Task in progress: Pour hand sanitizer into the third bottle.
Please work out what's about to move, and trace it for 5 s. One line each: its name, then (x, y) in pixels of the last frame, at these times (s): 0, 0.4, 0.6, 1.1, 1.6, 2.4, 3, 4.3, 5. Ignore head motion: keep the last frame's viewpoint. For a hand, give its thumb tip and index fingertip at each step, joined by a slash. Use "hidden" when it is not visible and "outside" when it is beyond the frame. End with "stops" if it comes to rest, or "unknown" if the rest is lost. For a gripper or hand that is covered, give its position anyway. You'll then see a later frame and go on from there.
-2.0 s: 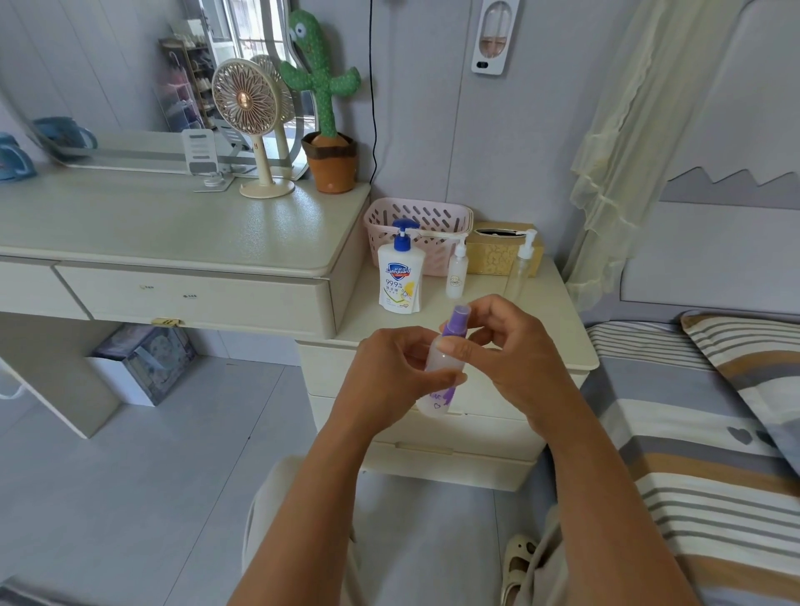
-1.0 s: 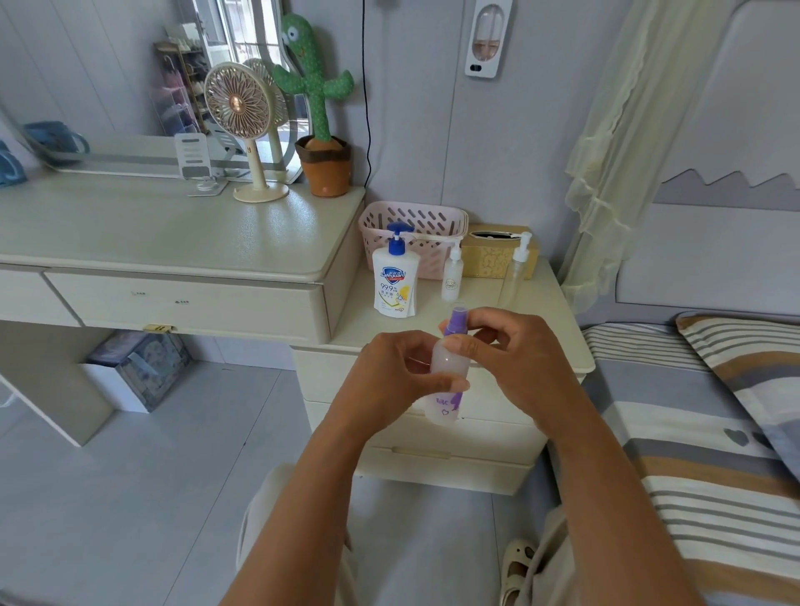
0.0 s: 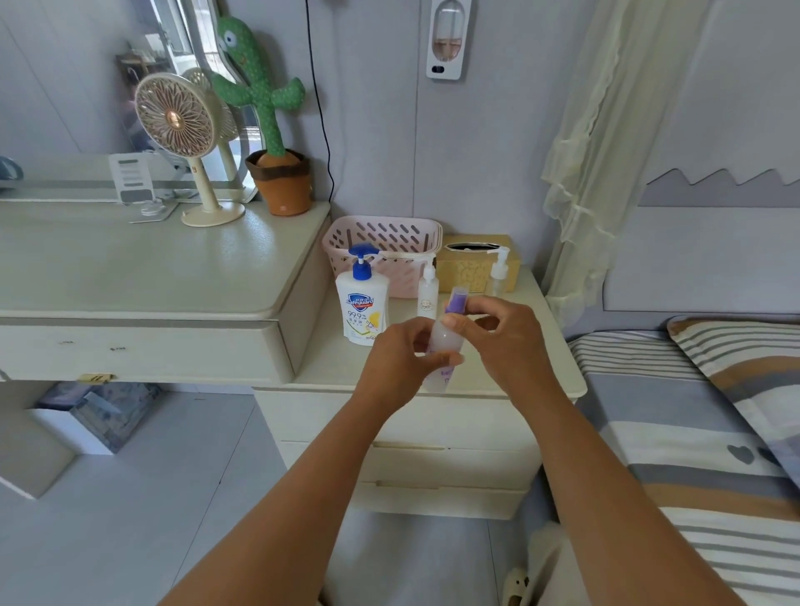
small spray bottle with purple top: (445, 341) (446, 315) (449, 307) (464, 301) (467, 291) (459, 285) stops
tall clear plastic bottle: (495, 287) (495, 287) (495, 287) (495, 287) (495, 287) (486, 310) (452, 347) (390, 450) (395, 449)
white pump head with tube: (500, 264) (500, 264) (500, 264) (500, 264) (500, 264) (497, 267) (485, 254) (467, 315) (482, 322)
left hand: (462, 353)/(448, 334) (457, 326)/(446, 312) (457, 319)/(446, 308) (467, 314)/(458, 303) (469, 303)/(460, 294) (468, 298)/(457, 301) (480, 315)/(469, 305) (441, 395)/(429, 406) (457, 409)/(441, 402)
right hand: (447, 311)/(451, 301) (472, 299)/(468, 294) (486, 311)/(481, 306) (506, 325)/(503, 317) (498, 275)/(515, 263) (487, 273)/(498, 272) (466, 265)/(476, 267) (423, 322)/(440, 346) (432, 328)/(443, 322)

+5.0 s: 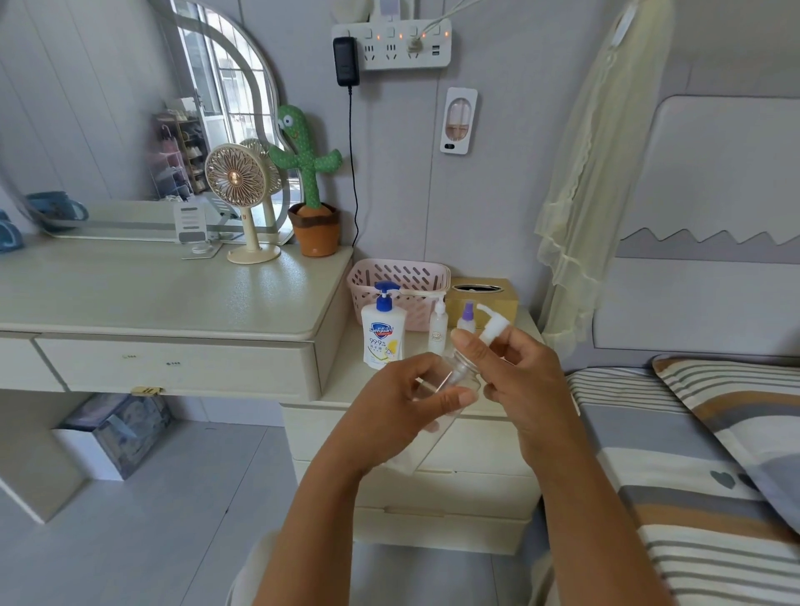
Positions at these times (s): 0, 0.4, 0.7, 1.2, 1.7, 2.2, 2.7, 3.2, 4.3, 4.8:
white pump head with tube: (491, 329) (473, 324) (464, 322) (470, 324) (478, 325) (480, 328) (478, 328) (473, 327) (479, 332) (478, 333)
left hand: (475, 390)/(461, 390) (463, 376)/(455, 375) (462, 382)/(451, 370) (467, 383)/(456, 372) (474, 386)/(465, 376) (476, 388)/(464, 377) (474, 388)/(462, 376) (472, 387)/(458, 376) (473, 391)/(460, 377) (466, 396)/(454, 381)
right hand: (459, 330)/(462, 332) (463, 335)/(463, 315) (457, 340)/(460, 317) (453, 339)/(461, 314) (455, 345)/(462, 315) (459, 344)/(460, 319) (462, 343)/(468, 317) (463, 345)/(464, 319) stops

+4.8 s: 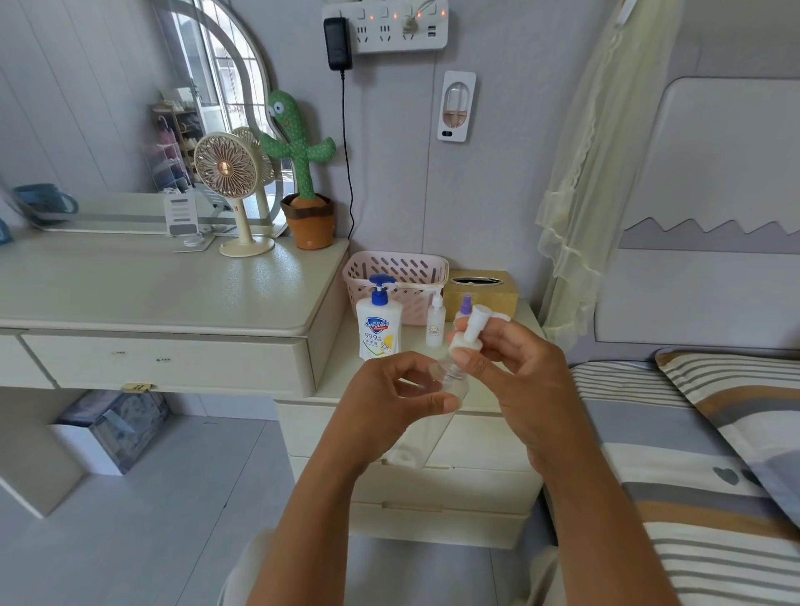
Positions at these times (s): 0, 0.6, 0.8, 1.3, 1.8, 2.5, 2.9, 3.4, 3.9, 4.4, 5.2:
tall clear plastic bottle: (426, 421) (410, 425) (410, 423) (415, 359) (427, 337) (434, 337) (435, 337) (432, 325) (432, 325) (437, 324) (442, 321)
white pump head with tube: (472, 330) (492, 309) (499, 303) (511, 277) (492, 330) (478, 362) (468, 352) (481, 349) (493, 347) (506, 344) (506, 344)
white Safeguard sanitizer bottle with blue pump: (379, 322) (379, 322) (379, 322) (379, 322) (379, 322) (379, 322) (379, 322) (379, 322) (381, 327) (394, 342) (397, 352)
left hand: (460, 396)/(448, 380) (432, 414)/(420, 395) (430, 408)/(418, 391) (427, 350)/(412, 341) (440, 337)/(428, 325) (447, 336)/(433, 327) (446, 336)/(431, 328) (437, 317)/(420, 317) (376, 258)/(383, 268) (398, 277)/(410, 288) (413, 276)/(409, 281)
right hand: (452, 348)/(459, 316) (483, 319)/(490, 288) (493, 310)/(498, 282) (506, 284)/(510, 265) (483, 334)/(488, 325) (481, 364)/(473, 357) (469, 356)/(470, 340) (421, 350)/(435, 327) (426, 342)/(434, 323) (435, 335)/(443, 316) (440, 333)/(440, 308)

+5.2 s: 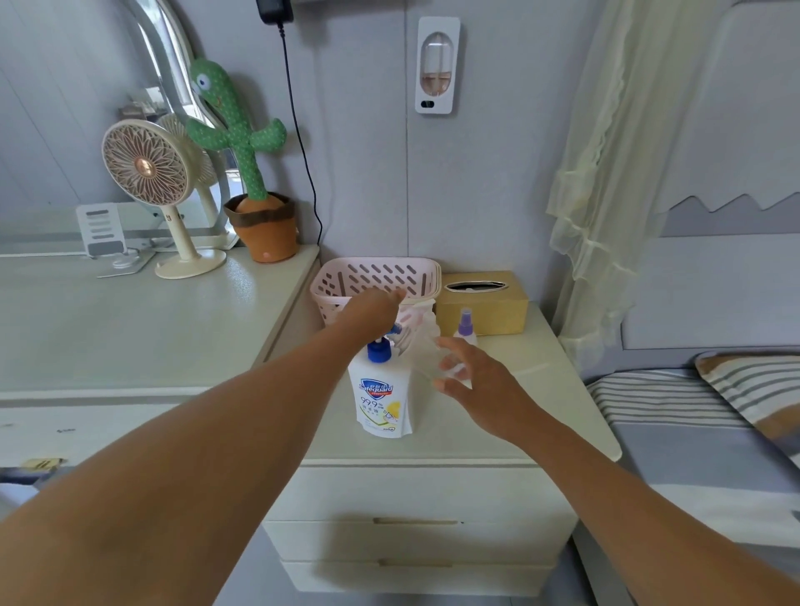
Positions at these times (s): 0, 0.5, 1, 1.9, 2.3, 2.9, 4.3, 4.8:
tall clear plastic bottle: (435, 356) (437, 366) (438, 369) (437, 375) (437, 371) (439, 384) (438, 375) (436, 373)
left hand: (394, 294)/(390, 300) (396, 307)/(395, 309) (389, 314)/(394, 305) (402, 303)/(391, 325) (404, 297)/(395, 322) (407, 309)/(390, 320) (402, 298)/(398, 269) (403, 296)/(392, 266)
right hand: (433, 373)/(432, 337) (434, 385)/(429, 344) (434, 388)/(438, 359) (437, 388)/(437, 354) (436, 386)/(437, 352) (435, 392)/(437, 358) stops

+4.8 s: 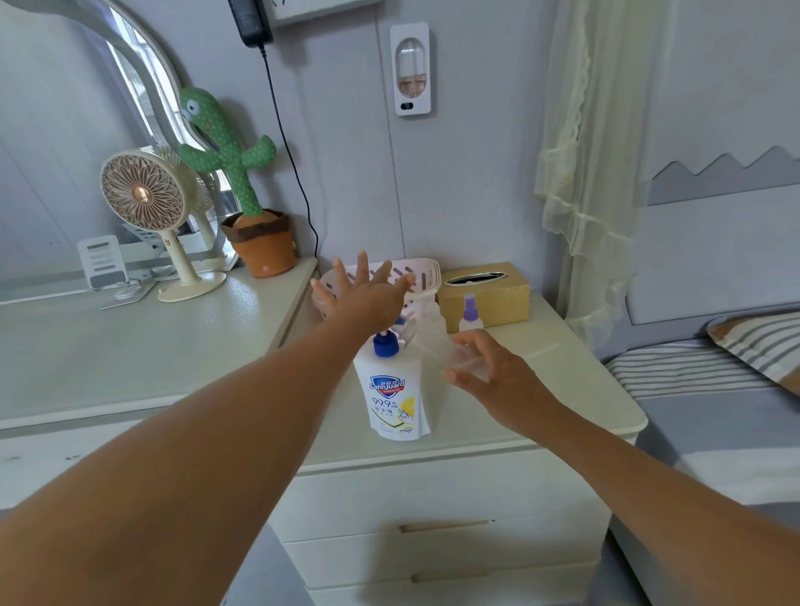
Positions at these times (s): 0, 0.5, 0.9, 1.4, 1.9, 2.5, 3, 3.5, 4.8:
left hand: (404, 282)/(390, 257) (401, 281)/(397, 258) (407, 300)/(406, 275) (405, 297)/(394, 277) (397, 298)/(394, 277) (394, 296)/(388, 276) (388, 317)/(386, 294) (396, 299)/(389, 281) (393, 287)/(385, 268)

